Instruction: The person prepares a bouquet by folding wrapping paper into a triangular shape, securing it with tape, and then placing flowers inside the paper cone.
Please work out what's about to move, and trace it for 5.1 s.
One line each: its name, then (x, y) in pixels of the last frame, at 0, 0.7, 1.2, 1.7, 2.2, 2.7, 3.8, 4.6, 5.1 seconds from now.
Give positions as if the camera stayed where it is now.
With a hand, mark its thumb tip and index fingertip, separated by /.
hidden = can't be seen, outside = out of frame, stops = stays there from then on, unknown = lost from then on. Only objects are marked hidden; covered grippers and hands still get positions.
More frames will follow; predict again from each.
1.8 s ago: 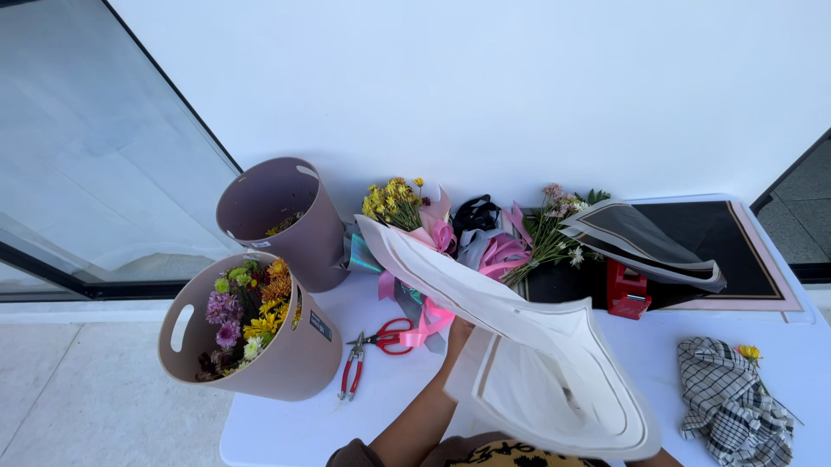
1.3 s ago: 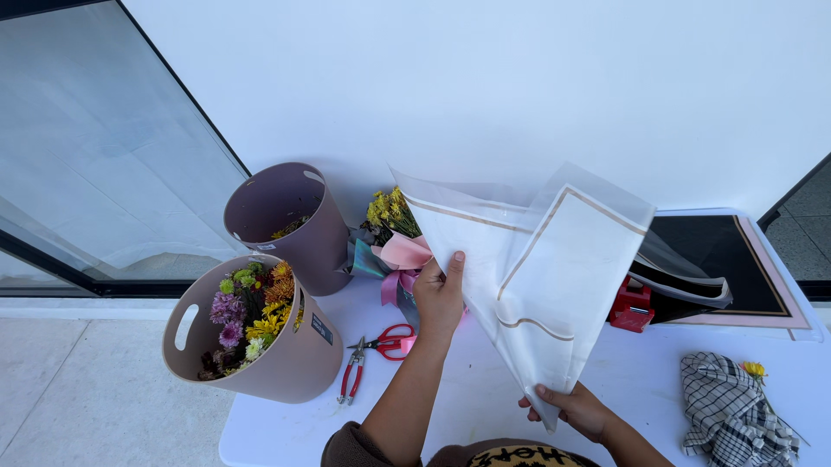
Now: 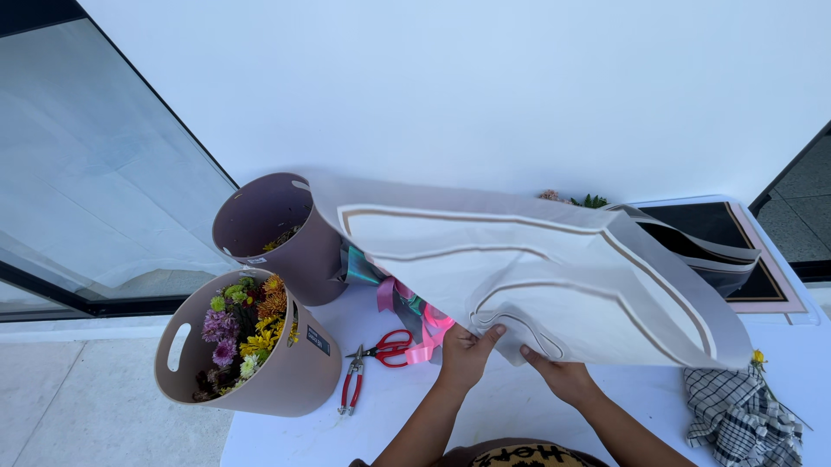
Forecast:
white wrapping paper with gold border: (539, 285) (527, 257) (515, 323) (515, 354) (531, 369) (527, 377) (526, 372) (522, 365) (530, 369)
left hand: (501, 326)/(501, 314) (480, 338)/(479, 322) (494, 366)/(505, 355) (489, 405)/(506, 380) (493, 419)/(495, 417) (500, 398)/(491, 411) (521, 416)/(522, 386) (527, 403)/(522, 383) (526, 368)/(525, 337)
right hand: (525, 346)/(521, 321) (526, 327)/(523, 328) (561, 354)/(572, 377) (543, 397)/(526, 390) (560, 429)/(549, 416) (557, 391)/(570, 412) (525, 415)/(519, 380) (535, 388)/(530, 363) (535, 397)/(533, 369)

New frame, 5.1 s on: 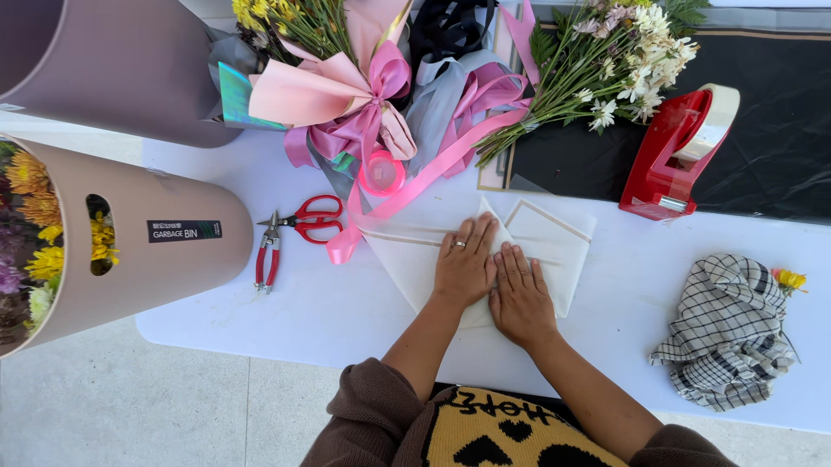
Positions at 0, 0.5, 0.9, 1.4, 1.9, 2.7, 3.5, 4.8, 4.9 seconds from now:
white wrapping paper with gold border: (493, 259) (502, 255) (494, 259) (502, 265) (498, 277) (494, 276) (490, 263) (483, 270) (481, 270)
bunch of white and pink flowers with fern: (604, 71) (604, 71) (604, 71) (604, 71) (604, 71) (604, 71) (604, 71) (574, 56) (570, 56)
left hand: (489, 259)/(496, 222) (497, 251)/(498, 205) (476, 215)/(471, 197) (505, 243)/(499, 243) (489, 259)/(479, 264) (467, 344)/(474, 330) (456, 297)/(453, 300) (472, 289)/(483, 255) (472, 288)/(481, 253)
right hand: (492, 292)/(498, 257) (491, 299)/(502, 265) (493, 308)/(502, 271) (517, 273)/(547, 236) (519, 264)/(516, 263) (527, 344)/(513, 323) (528, 287)/(536, 277) (519, 123)/(525, 139) (510, 121)/(517, 133)

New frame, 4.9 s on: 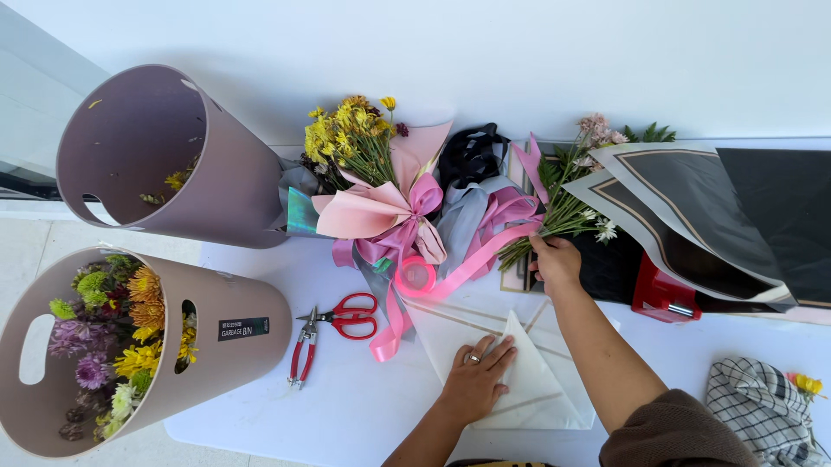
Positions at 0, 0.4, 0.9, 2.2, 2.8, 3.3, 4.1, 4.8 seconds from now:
white wrapping paper with gold border: (513, 367) (517, 370) (530, 420) (536, 414) (531, 414) (551, 411) (538, 403) (544, 410)
bunch of white and pink flowers with fern: (580, 188) (570, 199) (565, 262) (511, 351) (510, 349) (521, 324) (509, 331) (501, 324)
left hand: (505, 386)/(513, 351) (507, 390)/(514, 353) (515, 438)/(528, 403) (511, 436)/(511, 406) (467, 432)/(461, 437) (524, 447)/(520, 432) (507, 451)/(483, 422) (510, 452)/(482, 421)
right hand: (531, 232)/(537, 241) (532, 273)/(543, 275) (560, 370)/(558, 355) (519, 416)/(532, 399) (518, 430)/(532, 414) (525, 421)/(530, 423) (519, 414)/(536, 406) (512, 411)/(527, 387)

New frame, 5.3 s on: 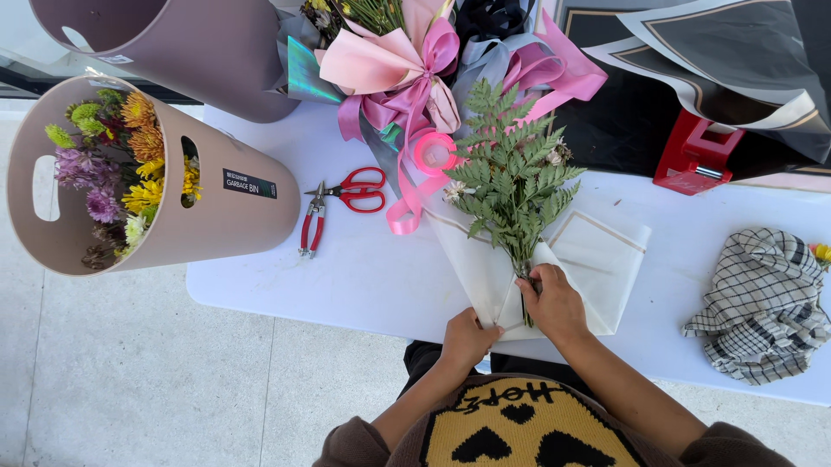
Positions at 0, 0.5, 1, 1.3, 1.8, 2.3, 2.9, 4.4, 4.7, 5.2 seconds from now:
white wrapping paper with gold border: (543, 272) (543, 264) (548, 265) (549, 264) (549, 262) (546, 255) (540, 253) (540, 242) stops
bunch of white and pink flowers with fern: (514, 188) (513, 170) (512, 170) (511, 169) (518, 161) (515, 143) stops
left hand: (497, 327)/(483, 321) (500, 304)/(481, 302) (502, 316)/(497, 302) (502, 320)/(512, 304) (507, 318)/(517, 302) (513, 314)/(516, 282) (527, 322)/(518, 282) (510, 300)/(514, 269) stops
right hand: (518, 284)/(536, 277) (513, 283)/(526, 264) (510, 284)/(521, 267) (512, 284)/(522, 267) (507, 296)/(519, 284) (516, 272)/(525, 281) (528, 248)/(525, 259) (551, 221)/(535, 228) (557, 230)/(546, 235) (533, 229)/(532, 235)

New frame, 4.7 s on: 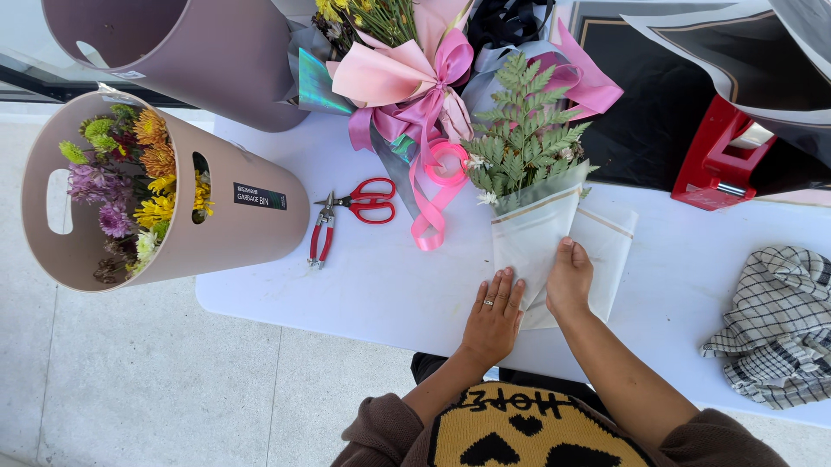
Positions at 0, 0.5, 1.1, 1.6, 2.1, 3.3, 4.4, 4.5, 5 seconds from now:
white wrapping paper with gold border: (552, 256) (548, 259) (542, 268) (548, 276) (549, 274) (553, 276) (551, 273) (548, 270) (549, 261)
bunch of white and pink flowers with fern: (527, 149) (527, 149) (521, 175) (510, 191) (513, 205) (513, 175) (511, 167) (509, 163) (503, 157)
left hand: (519, 313)/(524, 281) (521, 314)/(521, 281) (494, 300)/(474, 276) (487, 303)/(481, 295) (491, 305)/(476, 288) (494, 318)/(481, 289) (512, 270)/(489, 236) (508, 261)/(490, 231) (523, 251)/(498, 220)
right hand: (568, 243)/(556, 247) (543, 241)/(542, 247) (503, 267)/(529, 248) (495, 283)/(510, 277) (507, 295)/(518, 279) (515, 264)/(530, 242) (517, 273)/(515, 253) (515, 273)/(515, 254) (530, 278)/(523, 286)

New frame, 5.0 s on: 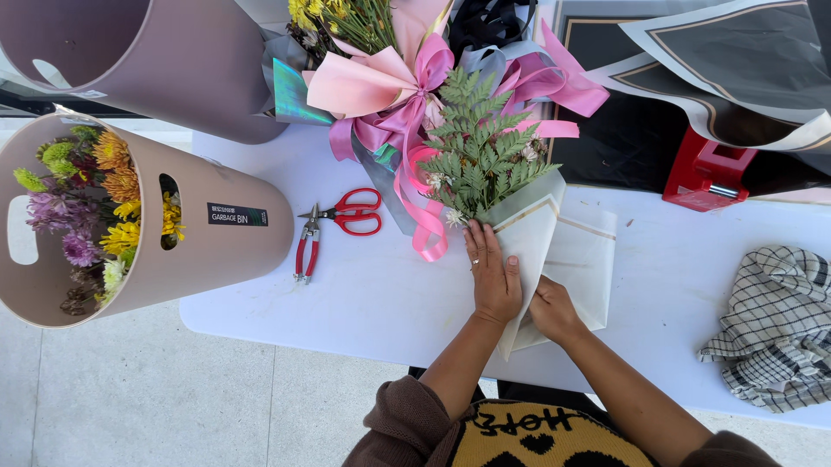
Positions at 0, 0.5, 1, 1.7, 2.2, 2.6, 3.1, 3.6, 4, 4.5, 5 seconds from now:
white wrapping paper with gold border: (539, 266) (540, 262) (546, 259) (550, 261) (554, 271) (549, 270) (557, 265) (572, 257) (547, 254) (541, 253) (528, 257)
bunch of white and pink flowers with fern: (487, 162) (504, 161) (504, 161) (504, 161) (504, 161) (504, 161) (504, 161) (507, 159) (513, 158) (519, 161) (501, 161)
left hand: (512, 257)/(485, 226) (509, 287)/(506, 255) (527, 304)/(522, 263) (528, 308)/(529, 275) (524, 310)/(526, 278) (528, 311)/(524, 286) (541, 303)/(533, 273) (556, 304)/(546, 245) (541, 268)/(543, 246) (547, 262)/(554, 242) (526, 269)/(525, 257)
right hand: (521, 284)/(514, 292) (526, 267)/(524, 290) (544, 251)/(546, 266) (528, 275)/(518, 246) (581, 294)/(620, 286) (568, 312)/(565, 298) (556, 310)/(559, 342) (548, 314)/(566, 314) (557, 325)/(561, 299) (548, 338)/(543, 311) (547, 337)/(538, 309)

